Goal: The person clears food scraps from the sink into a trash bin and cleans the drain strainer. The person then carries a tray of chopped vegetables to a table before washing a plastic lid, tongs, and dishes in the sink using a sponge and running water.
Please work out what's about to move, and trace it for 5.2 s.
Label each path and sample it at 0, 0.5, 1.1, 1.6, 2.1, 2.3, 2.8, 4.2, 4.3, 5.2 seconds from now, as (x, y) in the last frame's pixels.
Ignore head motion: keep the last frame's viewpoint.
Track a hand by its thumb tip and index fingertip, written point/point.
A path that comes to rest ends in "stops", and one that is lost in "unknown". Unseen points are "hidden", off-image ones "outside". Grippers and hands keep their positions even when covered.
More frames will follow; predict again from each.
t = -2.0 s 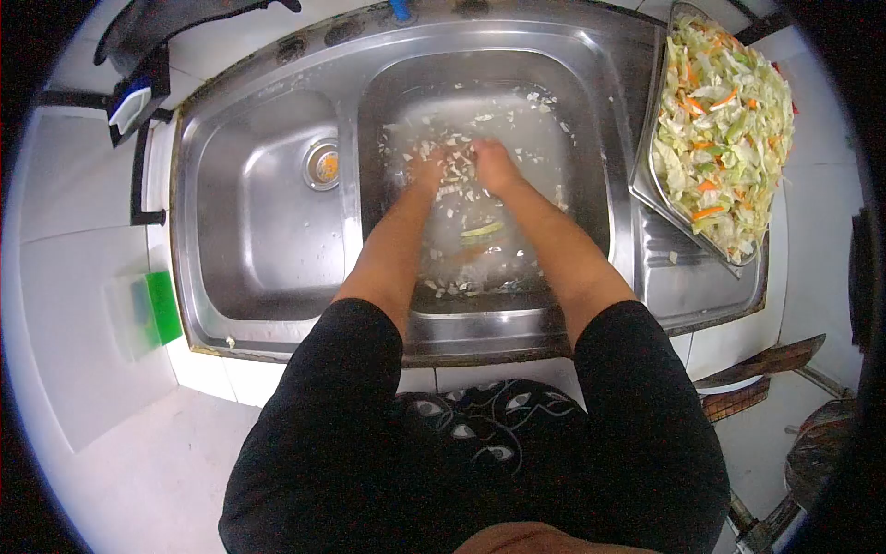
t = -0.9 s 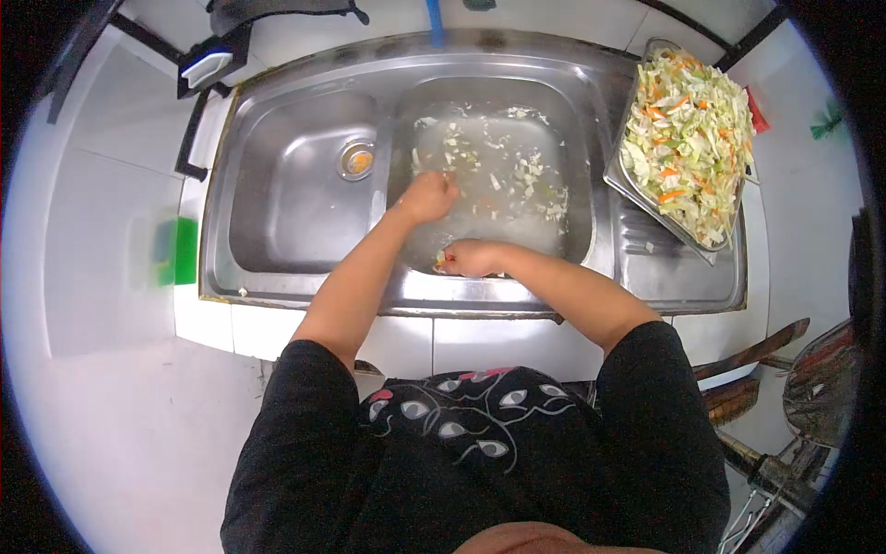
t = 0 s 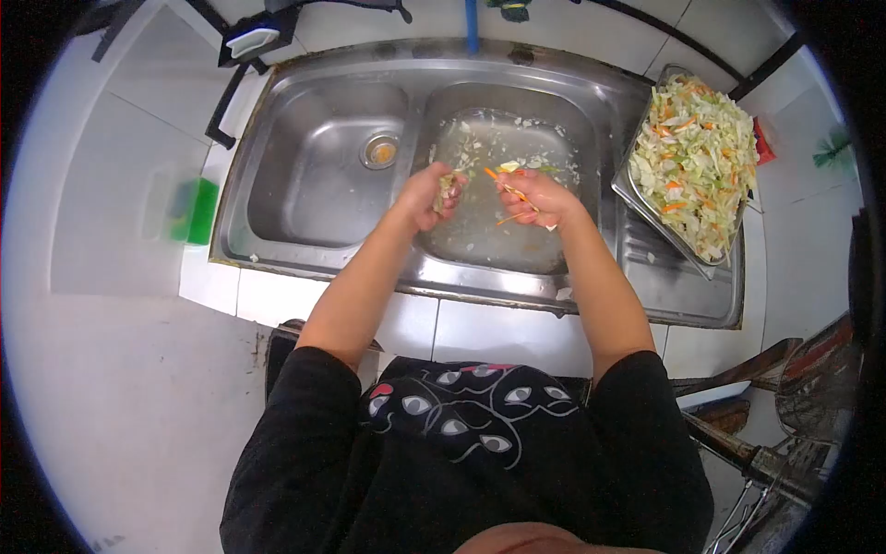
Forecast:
handful of carrot and cabbage scraps: (511, 181) (558, 146) (580, 132) (553, 154) (540, 191) (470, 201) (245, 365) hidden hidden hidden
handful of pale cabbage scraps: (446, 190) (460, 169) (492, 146) (479, 160) (417, 194) (249, 279) (247, 417) hidden hidden hidden
left hand: (451, 169)/(461, 182) (467, 141)/(478, 156) (497, 148)/(488, 162) (489, 190)/(485, 193) (420, 215)/(420, 213) (247, 285)/(259, 276) (242, 415)/(247, 412) (217, 346)/(218, 340) (214, 302)/(217, 292) (473, 123)/(476, 120)
right hand: (498, 177)/(503, 188) (555, 143)/(556, 157) (567, 143)/(560, 155) (551, 164)/(547, 182) (538, 200)/(541, 199) (470, 211)/(478, 220) (245, 370)/(249, 370) (263, 334)/(242, 322) (342, 255)/(329, 236) (486, 123)/(490, 122)

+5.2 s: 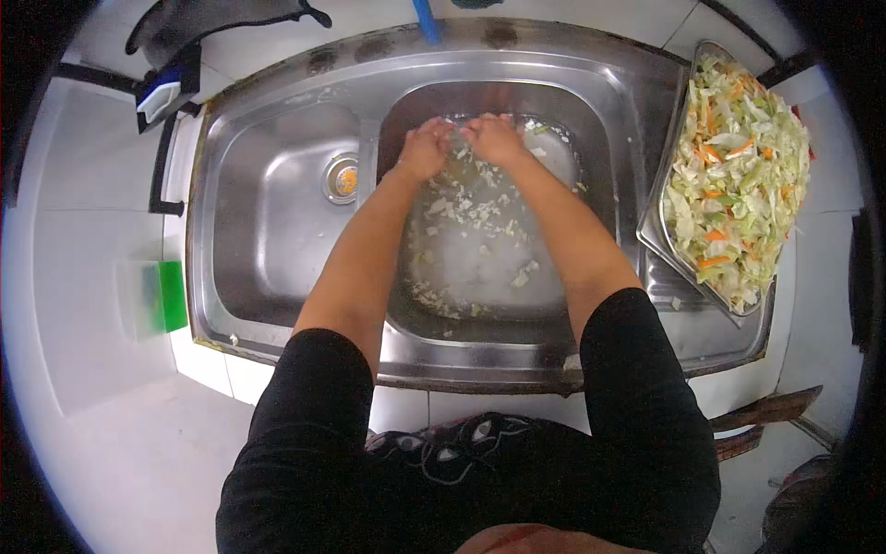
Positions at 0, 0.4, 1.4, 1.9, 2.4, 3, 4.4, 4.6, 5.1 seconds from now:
clump of pale cabbage bits: hidden hidden hidden hidden (385, 261) (406, 267) (300, 421) (300, 421) hidden
left hand: (447, 136)/(452, 128) (469, 196)/(468, 201) (402, 273)/(405, 267) (386, 239)/(415, 230) (363, 244)/(375, 254) (377, 255)/(393, 265) (336, 419)/(330, 422) (323, 424)/(320, 421) (284, 437)/(291, 437)
right hand: (464, 133)/(471, 128) (475, 188)/(480, 189) (393, 283)/(396, 287) (384, 279)/(397, 256) (505, 171)/(513, 164) (448, 316)/(448, 308) (325, 412)/(315, 405) (314, 410)/(308, 406) (250, 452)/(225, 446)

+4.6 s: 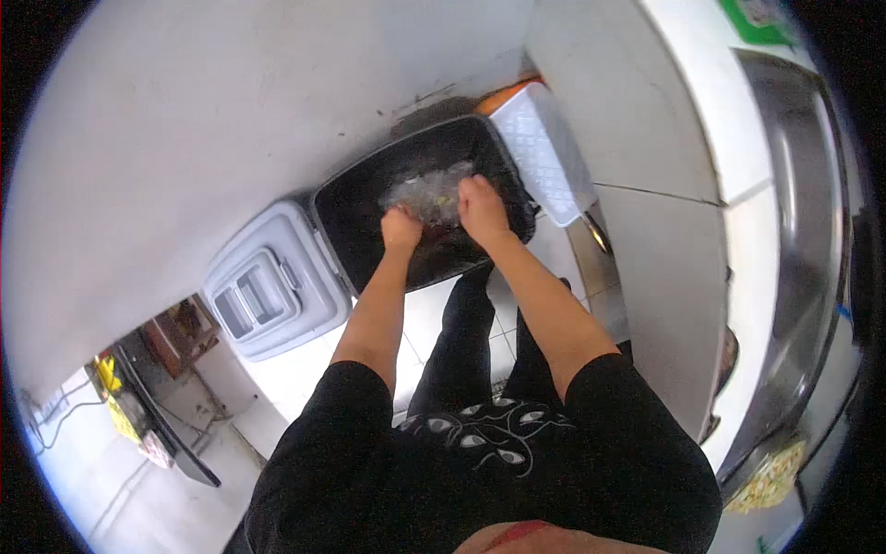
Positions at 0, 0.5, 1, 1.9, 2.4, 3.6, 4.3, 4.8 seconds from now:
small pinch of vegetable scraps: hidden hidden hidden (738, 402) (791, 398) (818, 388) (827, 386) hidden
left hand: (417, 221)/(408, 209) (404, 200)/(401, 207) (766, 254)/(743, 239) (822, 346)/(813, 338) (810, 384)/(798, 393) (834, 373)/(827, 388) unknown
right hand: (462, 211)/(456, 193) (768, 432)/(806, 416) (759, 377)/(762, 377) (738, 398)/(740, 393) (788, 403)/(788, 398) unknown

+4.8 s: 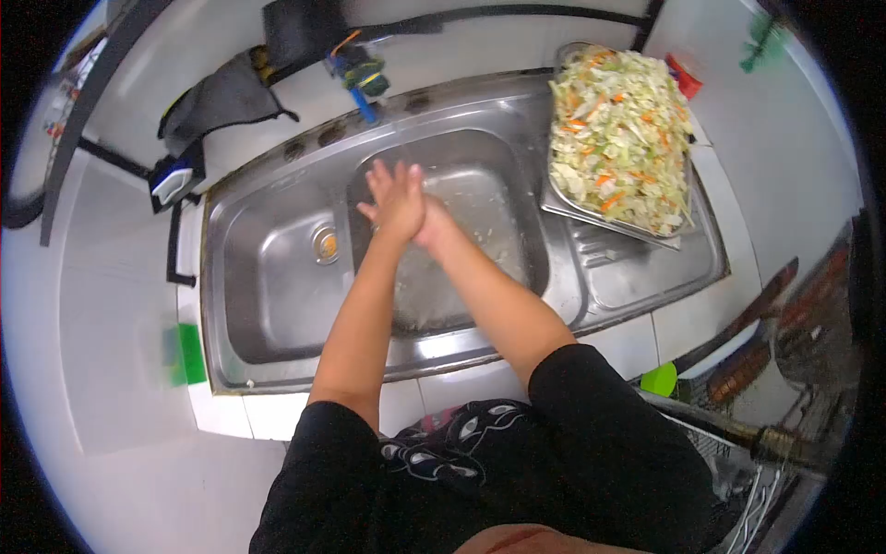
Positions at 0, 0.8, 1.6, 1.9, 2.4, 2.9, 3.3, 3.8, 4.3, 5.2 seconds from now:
small bunch of cabbage bits: hidden hidden hidden hidden hidden hidden hidden (438, 313) (373, 209) (451, 262)
left hand: (416, 169)/(394, 164) (426, 139)/(425, 140) (366, 139)/(352, 137) (393, 57)/(361, 15) (397, 39)/(382, 46) (362, 62)/(356, 24) (348, 123)/(323, 99) (306, 306)/(304, 300) (297, 367)/(298, 364) (295, 384)/(295, 380)
right hand: (408, 169)/(391, 171) (639, 45)/(638, 45) (390, 134)/(382, 139) (397, 181)/(397, 180) (422, 231)/(422, 228) (479, 223)/(478, 208) (495, 316)/(504, 298) (427, 313)/(425, 317) (368, 212)/(375, 208) (448, 267)/(441, 264)

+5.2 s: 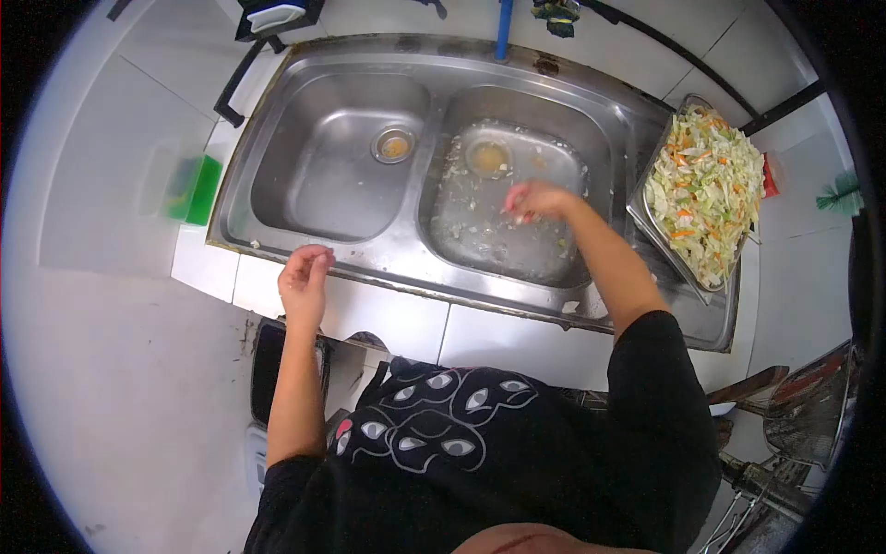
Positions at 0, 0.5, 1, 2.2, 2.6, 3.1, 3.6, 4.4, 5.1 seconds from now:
small bunch of cabbage bits: (521, 213) (505, 181) (497, 258) hidden hidden hidden hidden hidden hidden
left hand: (324, 256)/(325, 253) (294, 288)/(294, 285) (272, 302)/(275, 298) (265, 452)/(265, 449) (283, 480)/(284, 478) (308, 483)/(310, 481) (226, 394)/(223, 389) (275, 267)/(264, 256) (273, 267)/(273, 262)
right hand: (516, 216)/(511, 211) (507, 181)/(495, 175) (501, 270)/(487, 269) (224, 348)/(220, 351) (248, 379)/(246, 386) (283, 381)/(273, 384) (220, 334)/(208, 330) (486, 164)/(491, 161) (502, 175)/(499, 168)

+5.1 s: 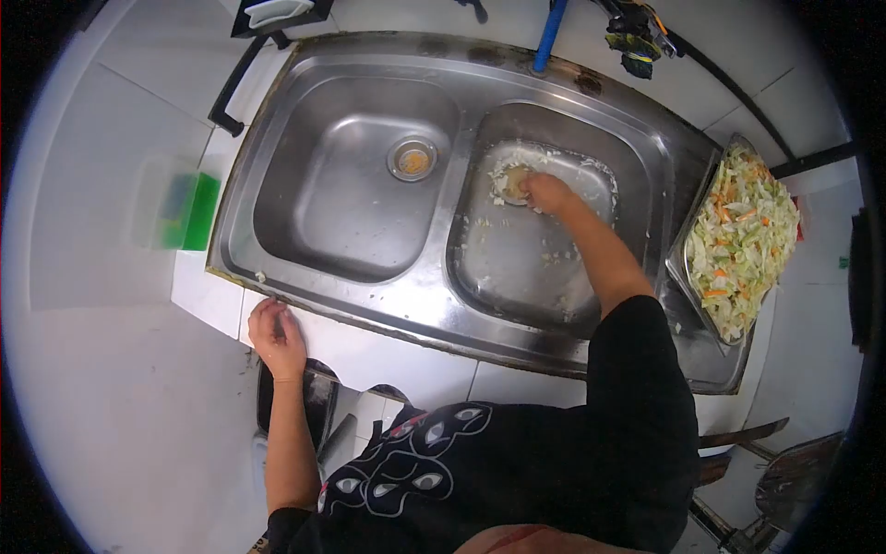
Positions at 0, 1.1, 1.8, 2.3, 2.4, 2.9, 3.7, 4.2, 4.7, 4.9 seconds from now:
round metal drain strainer: (518, 184) (515, 254) (500, 261) (499, 251) (495, 245) (244, 373) (309, 410) (305, 412) (275, 415) (250, 433)
left hand: (284, 313)/(283, 308) (285, 321)/(282, 315) (284, 326)/(281, 319) (284, 325)/(281, 319) (284, 323)/(279, 318) (248, 389)/(234, 387) (313, 456)/(314, 459) (313, 455)/(313, 457) (317, 453)/(319, 455) (301, 451)/(297, 449)
right hand: (532, 202)/(529, 194) (532, 282)/(528, 265) (518, 292)/(518, 277) (520, 287)/(516, 271) (521, 283)/(515, 266) (288, 399)/(256, 395) (308, 388)/(309, 386) (309, 402)/(310, 404) (282, 415)/(285, 414) (268, 438)/(269, 429)

